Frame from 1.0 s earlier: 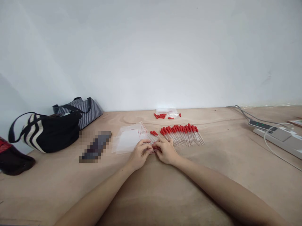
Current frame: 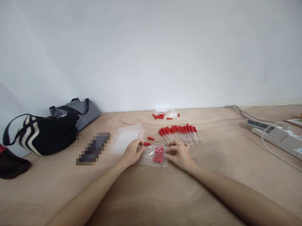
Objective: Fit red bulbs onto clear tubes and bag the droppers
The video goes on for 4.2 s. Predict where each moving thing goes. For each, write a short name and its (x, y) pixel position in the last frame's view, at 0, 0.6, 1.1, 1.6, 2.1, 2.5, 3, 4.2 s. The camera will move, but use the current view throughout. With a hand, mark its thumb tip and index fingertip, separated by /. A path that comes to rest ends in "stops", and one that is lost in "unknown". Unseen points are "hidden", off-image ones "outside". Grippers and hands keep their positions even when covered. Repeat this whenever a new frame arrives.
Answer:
clear zip bag filled with droppers: (153, 155) (153, 157) (153, 158) (154, 158) (155, 159) (152, 153) (152, 147) (152, 145)
left hand: (145, 148)/(144, 148) (147, 152)/(148, 154) (147, 157)/(150, 151) (148, 155)/(153, 150) (149, 157)/(155, 153) (155, 170)/(156, 161) (144, 158)/(148, 159) (156, 155)/(156, 156)
right hand: (164, 155)/(166, 154) (160, 159)/(163, 156) (162, 160)/(158, 158) (164, 157)/(164, 156) (173, 154)/(163, 151) (165, 160)/(163, 159) (165, 160)/(161, 157) (159, 154)/(159, 157)

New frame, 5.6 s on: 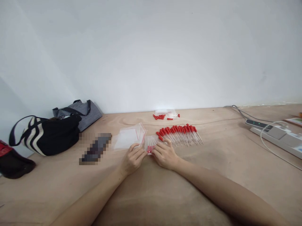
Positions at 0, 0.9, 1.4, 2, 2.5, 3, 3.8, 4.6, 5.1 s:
clear zip bag filled with droppers: (151, 145) (160, 136) (189, 128) (205, 132) (209, 134) stops
clear zip bag with red seal line: (127, 139) (127, 139) (127, 139) (127, 139) (127, 139) (127, 137) (128, 138) (163, 153) (158, 153)
clear dropper with red bulb: (154, 147) (154, 147) (154, 147) (163, 148) (156, 148) (158, 145) (185, 147) (184, 144) (180, 145)
left hand: (145, 154)/(148, 155) (137, 146)/(135, 142) (153, 155)/(158, 151) (156, 142)/(161, 144) (147, 140)/(146, 135) (130, 143)/(130, 147) (126, 142)/(128, 145) (161, 161)/(160, 149) (165, 164)/(161, 145)
right hand: (155, 151)/(155, 155) (169, 137)/(171, 140) (200, 131)/(201, 132) (213, 138)/(214, 141) (170, 146)/(169, 145) (159, 146)/(156, 141) (184, 142)/(185, 134) (187, 137)/(190, 137) (184, 140)/(187, 139)

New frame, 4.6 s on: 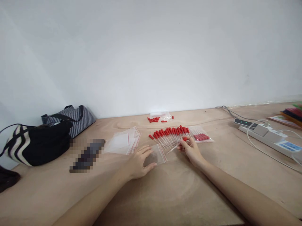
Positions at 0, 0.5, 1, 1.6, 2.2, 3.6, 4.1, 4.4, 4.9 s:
clear dropper with red bulb: (177, 146) (173, 147) (161, 159) (155, 163) (153, 164) stops
clear dropper with red bulb: hidden hidden hidden hidden hidden (161, 131) (177, 145) (164, 151) (154, 157)
left hand: (155, 164)/(154, 152) (159, 167)/(155, 149) (159, 169)/(159, 152) (161, 168)/(162, 154) (151, 170)/(155, 158) (152, 170)/(155, 158) (152, 170)/(155, 158) (151, 170)/(153, 152) (152, 170)/(154, 153)
right hand: (180, 139)/(183, 138) (177, 142)/(180, 141) (167, 158)/(167, 153) (165, 160)/(163, 160) (168, 154)/(167, 155) (161, 131)/(162, 132) (179, 141)/(182, 138) (171, 147)/(173, 146) (162, 155)/(161, 154)

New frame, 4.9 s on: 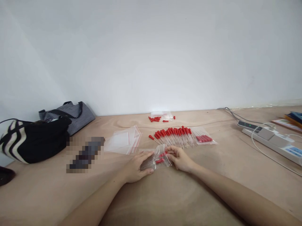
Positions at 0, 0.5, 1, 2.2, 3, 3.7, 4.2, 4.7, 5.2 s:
clear dropper with red bulb: hidden hidden (165, 137) (166, 153) (155, 161) stops
clear dropper with red bulb: hidden hidden hidden hidden hidden (168, 137) (171, 132) (178, 147) (163, 153)
right hand: (164, 156)/(163, 154) (170, 146)/(169, 148) (157, 139)/(161, 139) (173, 147)/(176, 148) (162, 158)/(163, 163) (164, 136)/(166, 135) (171, 128)/(171, 130) (181, 142)/(184, 139) (166, 151)/(168, 152)

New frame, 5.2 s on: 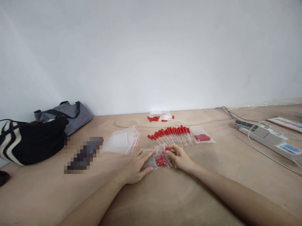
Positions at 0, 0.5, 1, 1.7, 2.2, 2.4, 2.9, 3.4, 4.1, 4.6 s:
clear dropper with red bulb: (162, 153) (156, 159) stops
clear dropper with red bulb: hidden hidden (180, 135) (179, 133) (175, 148) (168, 152) (159, 154) (158, 159) (156, 157) (155, 157)
left hand: (152, 169)/(156, 151) (152, 169)/(156, 153) (153, 168)/(157, 157) unknown
right hand: (165, 151)/(167, 151) (163, 157)/(166, 159) (176, 132)/(175, 132) (179, 124)/(180, 123) (185, 140)/(187, 140) (177, 145)/(180, 144) (163, 150)/(165, 151) (166, 154)/(168, 159) (164, 157)/(163, 158) (164, 158)/(161, 157)

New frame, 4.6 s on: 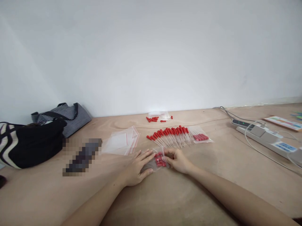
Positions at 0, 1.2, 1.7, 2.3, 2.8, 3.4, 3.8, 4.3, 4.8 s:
clear zip bag with red seal line: (155, 159) (155, 164) (156, 165) (156, 165) (156, 163) stops
clear dropper with red bulb: hidden hidden (184, 135) (188, 135) (177, 153) (164, 160) (162, 164) (174, 149) (177, 134)
right hand: (163, 159)/(160, 157) (165, 165)/(166, 165) (180, 126)/(180, 126) (191, 122)/(191, 125) (185, 141)/(185, 146) (173, 154)/(176, 157) (165, 166)/(168, 165) (183, 136)/(183, 138) (176, 123)/(176, 124)

